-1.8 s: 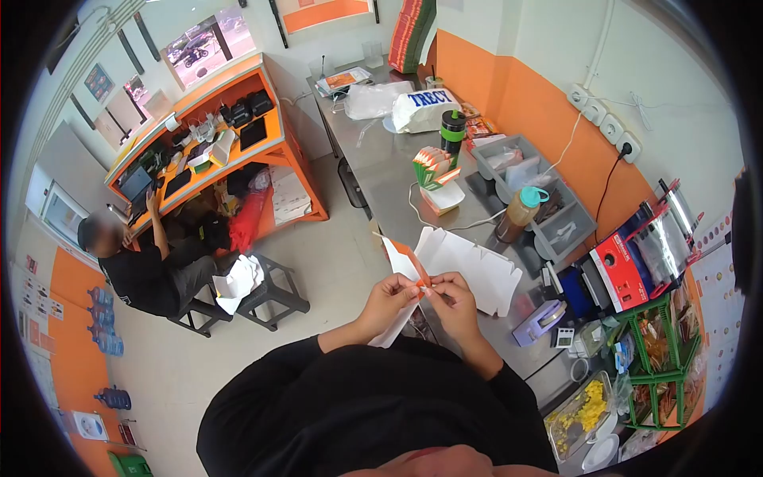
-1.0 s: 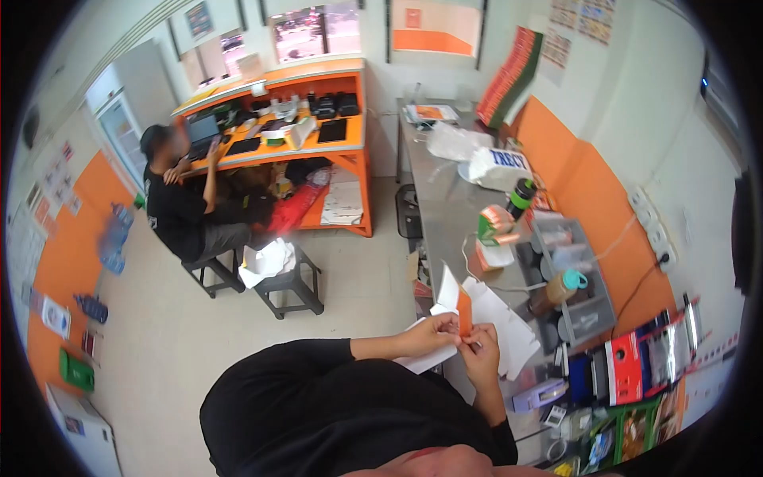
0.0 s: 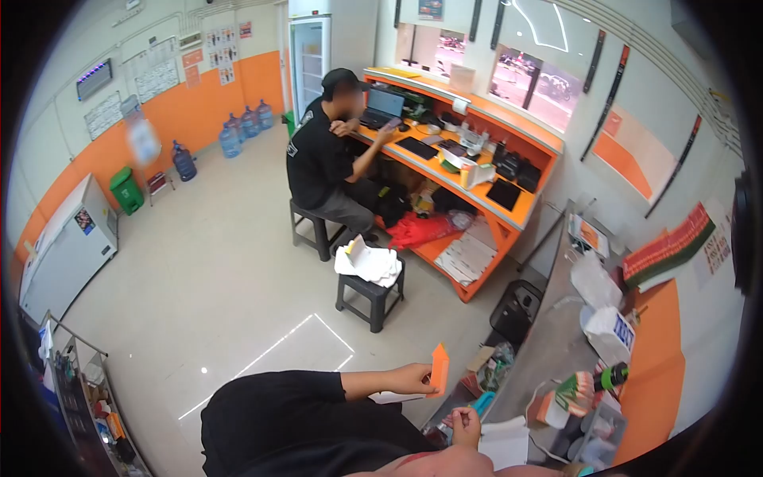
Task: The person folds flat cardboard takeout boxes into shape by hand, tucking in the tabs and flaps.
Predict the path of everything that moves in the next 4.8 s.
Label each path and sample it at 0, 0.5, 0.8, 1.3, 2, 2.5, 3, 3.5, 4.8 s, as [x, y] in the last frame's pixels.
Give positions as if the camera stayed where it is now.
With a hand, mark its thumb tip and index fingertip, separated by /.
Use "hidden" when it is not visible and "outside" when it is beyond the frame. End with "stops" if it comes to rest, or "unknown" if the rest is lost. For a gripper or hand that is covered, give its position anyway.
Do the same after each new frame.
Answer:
orange, yellow and green cardboard takeout box: [439, 370] [450, 257] [458, 249] [456, 226] [472, 201] [458, 186] [452, 186] [455, 193] [461, 201]
left hand: [435, 391]/[438, 382] [445, 277]/[443, 267] [456, 263]/[456, 255] [458, 239]/[464, 236] [477, 199]/[476, 197] [472, 200]/[471, 196] [470, 204]/[467, 199] stops
right hand: [456, 411]/[455, 412] [470, 304]/[470, 306] [464, 254]/[479, 242] [457, 239]/[462, 225] [483, 208]/[487, 185] [473, 199]/[484, 186] [468, 200]/[476, 190] [478, 194]/[477, 190] [481, 200]/[480, 195]

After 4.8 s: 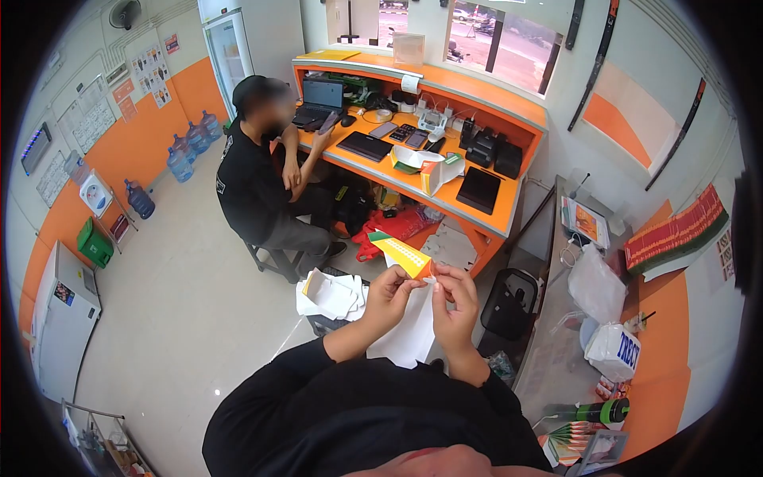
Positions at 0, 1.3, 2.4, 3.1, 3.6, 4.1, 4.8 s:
orange, yellow and green cardboard takeout box: [408, 286] [406, 249] [379, 246] [352, 269] [376, 320] [357, 314] [358, 311]
left hand: [414, 280]/[412, 282] [400, 258]/[408, 245] [419, 279]/[413, 278] [414, 295]/[412, 277] [368, 325]/[370, 318] [371, 361]/[366, 356] [368, 373]/[365, 365]
right hand: [439, 285]/[437, 278] [421, 282]/[427, 281] [440, 278]/[441, 279] [424, 278]/[428, 282] [379, 330]/[386, 316] [377, 361]/[372, 354] [383, 366]/[376, 362]

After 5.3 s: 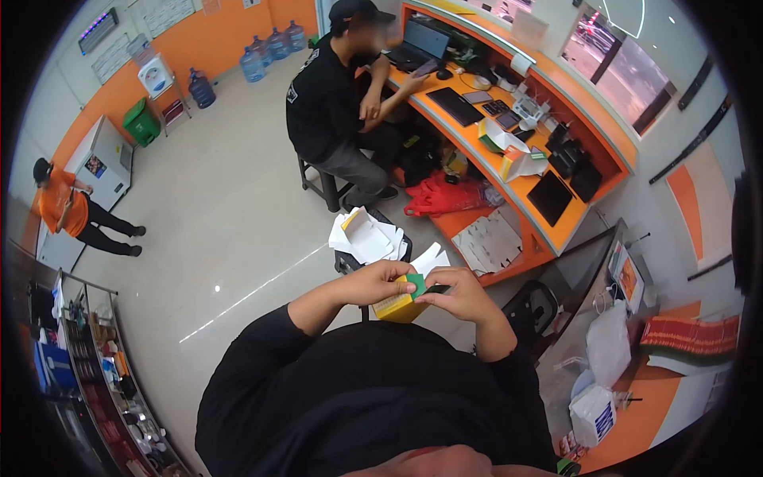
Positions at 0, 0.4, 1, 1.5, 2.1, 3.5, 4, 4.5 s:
orange, yellow and green cardboard takeout box: [411, 292] [429, 281] [429, 271] [409, 235] [406, 241] [422, 226] [423, 237] [421, 227]
left hand: [415, 289]/[419, 290] [429, 266]/[428, 271] [441, 296]/[436, 305] [438, 280]/[431, 283] [438, 276]/[436, 280] [438, 280]/[436, 278] [439, 277]/[447, 260] [434, 285]/[437, 280]
right hand: [422, 302]/[426, 293] [447, 265]/[454, 250] [457, 285]/[454, 308] [448, 280]/[448, 286] [454, 278]/[450, 284] [443, 286]/[447, 286] [442, 286]/[449, 288] [433, 289]/[443, 290]

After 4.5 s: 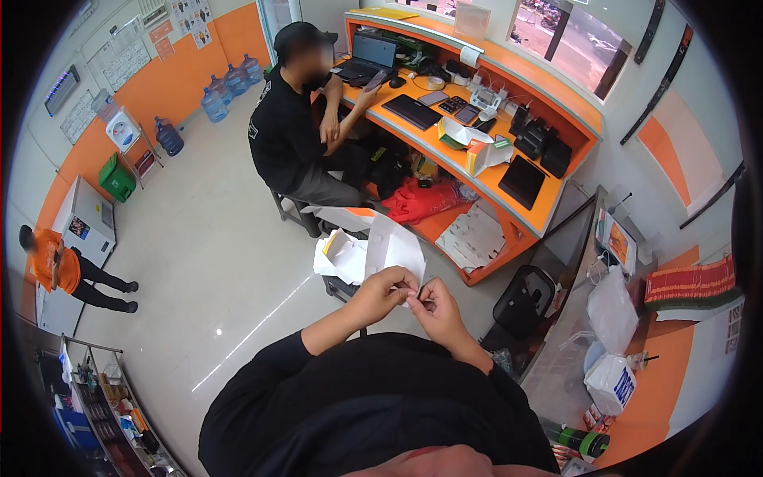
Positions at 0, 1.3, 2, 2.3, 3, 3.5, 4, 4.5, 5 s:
orange, yellow and green cardboard takeout box: [387, 241] [365, 284] [369, 287] [371, 286] [377, 289] [377, 286] [412, 271] [414, 307] [419, 269]
left hand: [412, 295]/[413, 289] [408, 297]/[407, 281] [406, 302]/[408, 286] [404, 303]/[407, 287] [407, 301]/[410, 284] [412, 300]/[416, 282] [408, 300]/[427, 281] [401, 276]/[430, 287] [403, 268]/[411, 272]
right hand: [411, 299]/[422, 297] [425, 288]/[428, 282] [431, 296]/[432, 294] [430, 298]/[433, 297] [432, 301]/[434, 299] [428, 301]/[435, 297] [434, 293]/[452, 273] [433, 293]/[432, 282] [434, 297]/[425, 281]

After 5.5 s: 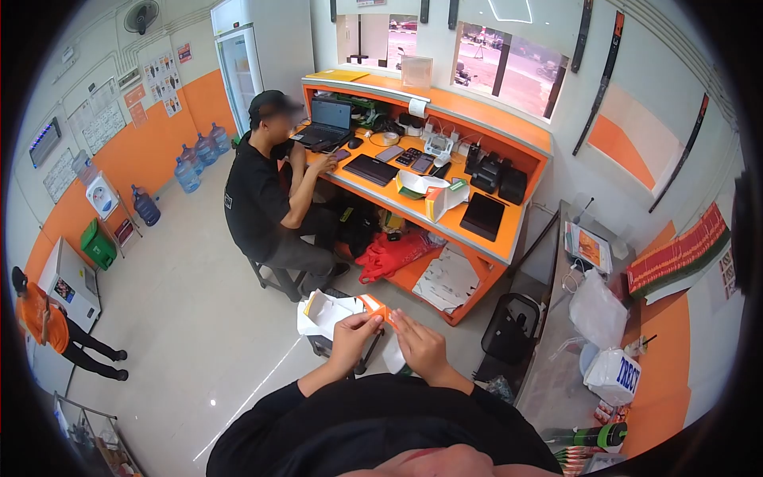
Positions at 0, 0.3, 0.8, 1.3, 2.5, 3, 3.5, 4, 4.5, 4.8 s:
orange, yellow and green cardboard takeout box: [384, 324] [374, 323] [378, 325] [374, 329] [368, 324] [369, 321] [375, 319] stops

